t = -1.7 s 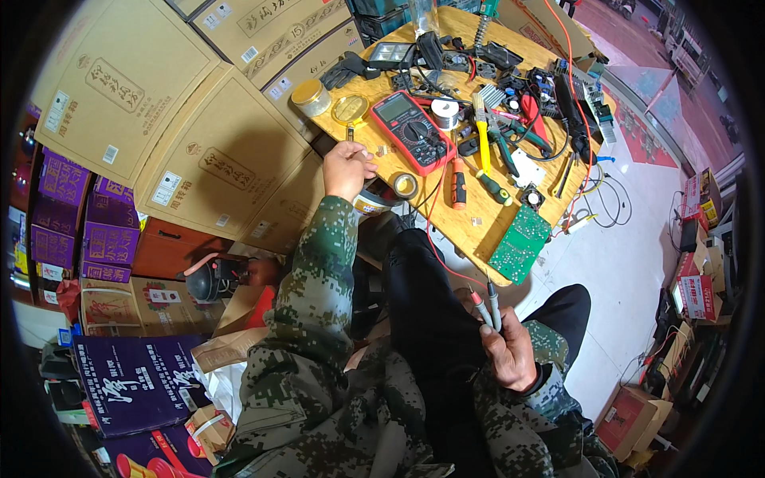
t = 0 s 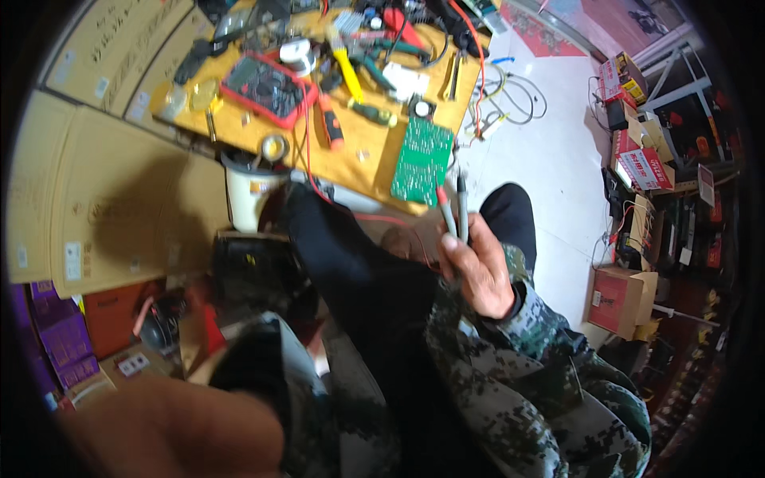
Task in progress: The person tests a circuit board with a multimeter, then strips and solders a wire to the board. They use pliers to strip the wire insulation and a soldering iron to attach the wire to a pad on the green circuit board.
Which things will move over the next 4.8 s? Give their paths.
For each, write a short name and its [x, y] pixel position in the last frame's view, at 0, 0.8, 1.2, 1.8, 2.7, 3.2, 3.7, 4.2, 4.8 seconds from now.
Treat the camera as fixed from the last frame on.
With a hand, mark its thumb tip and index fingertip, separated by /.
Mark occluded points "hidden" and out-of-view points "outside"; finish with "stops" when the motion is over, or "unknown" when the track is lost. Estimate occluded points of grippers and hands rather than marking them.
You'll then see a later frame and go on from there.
red-tipped multimeter probe: [447, 213] [454, 222] [451, 214] [356, 244] [326, 246] [339, 246] [326, 245] [445, 239] [475, 227]
black-tipped multimeter probe: [463, 209] [470, 220] [469, 209] [453, 231] [495, 238] [466, 259] [460, 265] [475, 238] [497, 224]
left hand: outside [334, 412]/[330, 419] [404, 305]/[402, 289] [336, 234]/[348, 224] [342, 240]/[361, 217] [364, 239]/[378, 220] [349, 235]/[362, 218] [428, 259]/[456, 201] [267, 96]/[263, 83]
right hand: [451, 240]/[442, 234] [455, 243]/[448, 233] [457, 240]/[442, 230] [447, 247]/[435, 230] [487, 252]/[476, 239] [458, 269]/[442, 253] [455, 269]/[438, 253] [446, 276]/[461, 233] [474, 236]/[487, 225]

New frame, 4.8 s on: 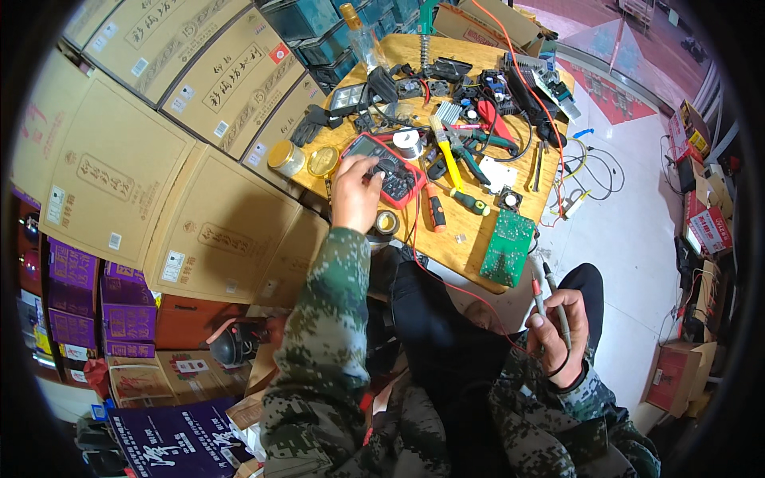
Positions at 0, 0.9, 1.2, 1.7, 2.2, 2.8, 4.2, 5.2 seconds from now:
red-tipped multimeter probe: [540, 307] [539, 301] [540, 302] [533, 302] [502, 320] [428, 318] [442, 294] [445, 291]
black-tipped multimeter probe: [558, 305] [556, 300] [557, 300] [553, 302] [524, 323] [530, 333] [529, 319] [530, 316]
left hand: [380, 177]/[376, 164] [385, 171]/[379, 168] [382, 170]/[379, 167] [336, 180]/[344, 163] [485, 332]/[506, 300] [453, 312]/[453, 300] [467, 287]/[468, 277] [472, 285]/[472, 275]
right hand: [538, 315]/[550, 305] [539, 310]/[549, 304] [540, 311]/[549, 305] [535, 314]/[543, 305] [502, 332]/[506, 316] [527, 343]/[509, 331] [520, 316]/[518, 309] [519, 313]/[518, 304]

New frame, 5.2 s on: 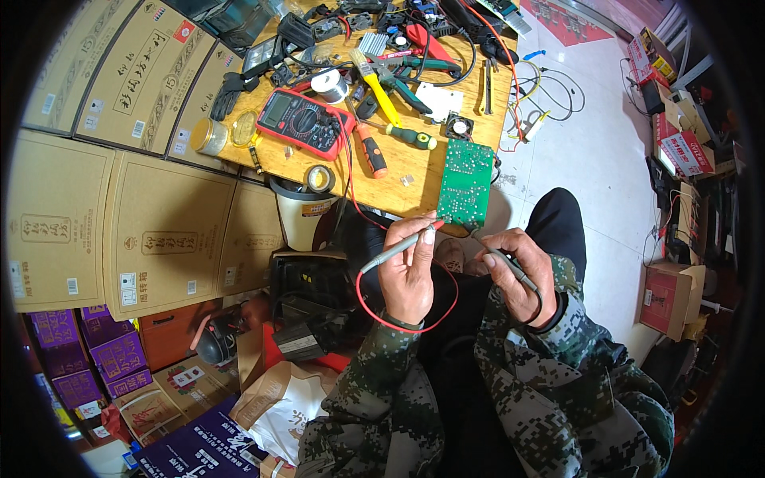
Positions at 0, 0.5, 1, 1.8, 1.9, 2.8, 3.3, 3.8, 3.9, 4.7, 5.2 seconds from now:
red-tipped multimeter probe: [400, 246] [400, 247] [400, 247] [400, 247] [400, 247] [402, 248] [401, 269] [434, 297] [433, 301] [429, 291] [258, 297]
black-tipped multimeter probe: [506, 261] [506, 261] [506, 261] [505, 261] [505, 261] [506, 263] [511, 267] [443, 289] [442, 288] [440, 285] [278, 292]
right hand: [491, 259]/[488, 248] [492, 259]/[488, 248] [491, 258]/[488, 249] [491, 258]/[488, 250] [491, 258]/[488, 249] [491, 259]/[488, 248] [495, 269]/[494, 255] [470, 321]/[437, 282] [465, 332]/[436, 291] [459, 327]/[454, 312] [501, 254]/[521, 195]

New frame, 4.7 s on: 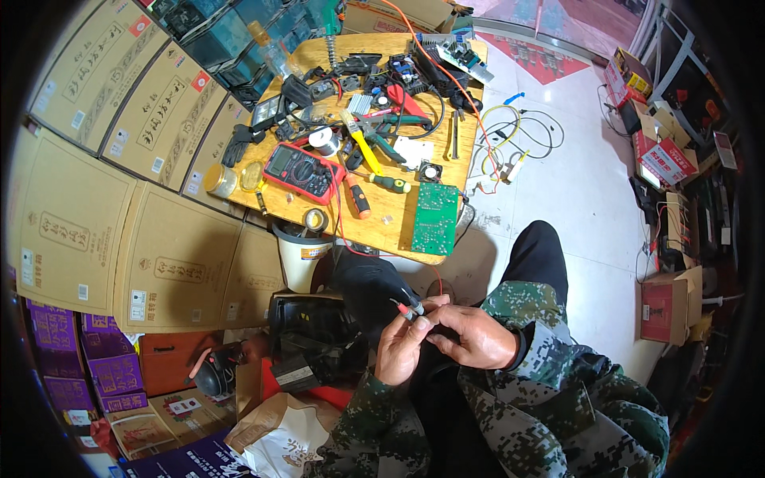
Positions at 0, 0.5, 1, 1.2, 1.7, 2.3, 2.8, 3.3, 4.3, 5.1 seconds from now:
red-tipped multimeter probe: [408, 313] [259, 312] [123, 408] [83, 381] [237, 153] [237, 151] hidden hidden hidden hidden
black-tipped multimeter probe: [417, 307] [277, 309] [123, 392] [83, 374] [243, 149] [244, 148] hidden hidden hidden hidden
left hand: [419, 317]/[435, 302] [261, 311]/[281, 300] [112, 374]/[128, 362] [73, 345]/[85, 340] [248, 166]/[246, 166] [252, 144]/[246, 136] [314, 221]/[321, 227] [378, 221]/[390, 235] [406, 279]/[403, 279] [431, 276]/[428, 261]
right hand: [436, 343]/[430, 329] [469, 276]/[482, 223] [465, 263]/[480, 200] [464, 262]/[481, 199] [471, 263]/[491, 204] [498, 258]/[515, 218] [525, 230]/[526, 228] [552, 225]/[554, 219] [538, 255]/[562, 236] [543, 254]/[565, 234]

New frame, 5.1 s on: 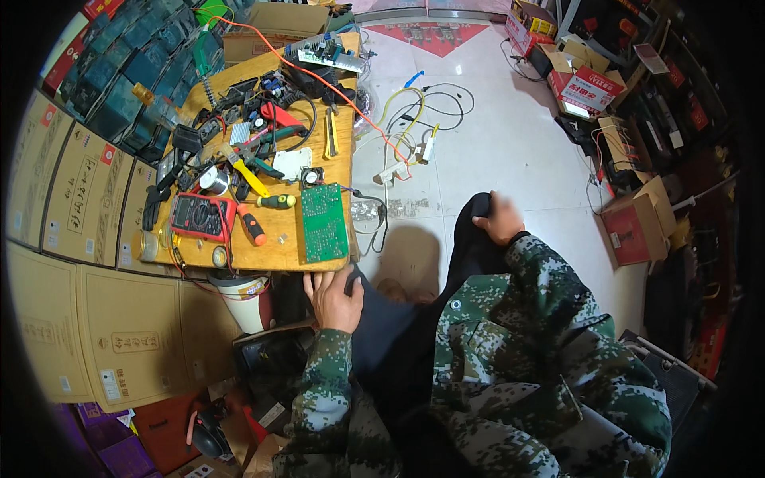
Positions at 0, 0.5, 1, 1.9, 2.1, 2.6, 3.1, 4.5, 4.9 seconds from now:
thin black wire: [460, 98] [460, 98] [460, 98] [460, 98] [460, 98] [460, 98] [460, 98] [473, 115] [569, 90]
left hand: [357, 280]/[349, 267] [403, 275]/[370, 239] [466, 252]/[461, 208] [470, 249]/[469, 208] [463, 247]/[458, 209] [441, 229]/[431, 200] [430, 220]/[422, 197] [430, 225]/[412, 197] [439, 228]/[424, 196]
right hand: [476, 221]/[495, 193] [493, 227]/[512, 198] [510, 241]/[532, 214] [530, 258]/[542, 245] [493, 221]/[503, 205] [462, 160]/[467, 146] [456, 141]/[459, 124] [483, 115]/[484, 116] [574, 87]/[572, 89]

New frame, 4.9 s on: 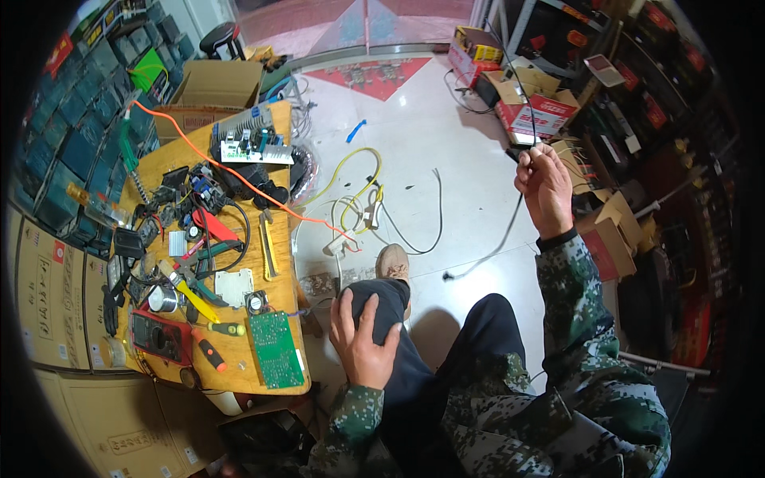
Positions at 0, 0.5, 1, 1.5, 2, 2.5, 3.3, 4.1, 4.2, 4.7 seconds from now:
thin black wire: [530, 155] [462, 343] [436, 344] [409, 348] [431, 380] [429, 404] [426, 401] [419, 391] [413, 393] [398, 360]
left hand: [396, 327]/[376, 300] [460, 228]/[459, 228] [408, 245]/[447, 238] [420, 317]/[440, 324] [422, 358]/[417, 337] [409, 369]/[405, 366] [407, 366]/[408, 362] [414, 362]/[420, 356] [408, 362]/[415, 357] [397, 334]/[404, 336]
right hand: [536, 152]/[533, 155] [460, 387]/[459, 385] [486, 349]/[486, 349] [459, 346]/[452, 322] [424, 352]/[422, 341] [416, 370]/[419, 362] [422, 368]/[423, 365] [424, 361]/[418, 360] [418, 362]/[414, 361] [408, 335]/[406, 337]

